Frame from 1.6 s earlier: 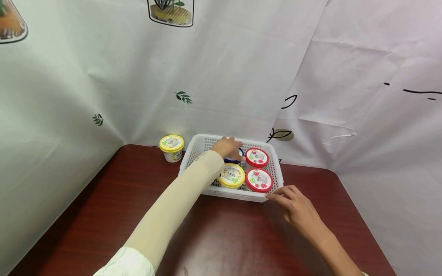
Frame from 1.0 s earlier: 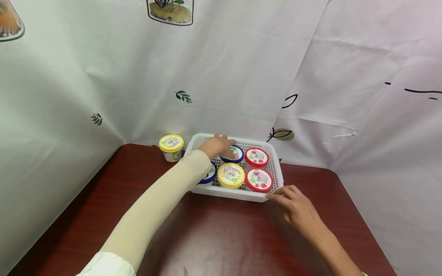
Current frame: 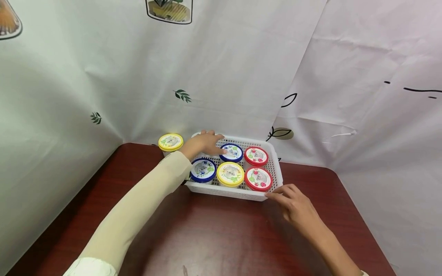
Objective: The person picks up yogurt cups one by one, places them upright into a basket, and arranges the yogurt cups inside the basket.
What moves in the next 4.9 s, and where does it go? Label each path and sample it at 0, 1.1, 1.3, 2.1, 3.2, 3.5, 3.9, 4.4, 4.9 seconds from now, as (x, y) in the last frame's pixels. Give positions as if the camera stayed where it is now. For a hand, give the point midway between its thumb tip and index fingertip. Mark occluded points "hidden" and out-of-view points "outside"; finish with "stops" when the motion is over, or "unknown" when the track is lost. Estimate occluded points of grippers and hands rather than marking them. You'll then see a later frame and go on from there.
yogurt cup with yellow lid: (171, 146) (171, 146) (171, 146) (172, 146) (170, 149) (170, 149) (172, 147) (175, 140) (177, 132)
left hand: (222, 145) (195, 139) (188, 138) (178, 141) (177, 145) (178, 146) (179, 144) (180, 135) (183, 128)

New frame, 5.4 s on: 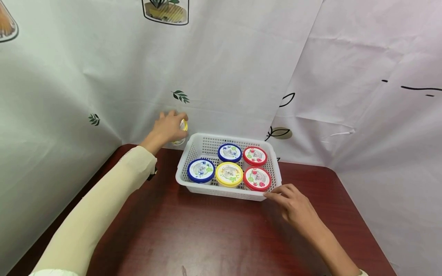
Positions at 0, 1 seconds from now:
yogurt cup with yellow lid: (176, 130) (188, 127)
left hand: (182, 126) (193, 123)

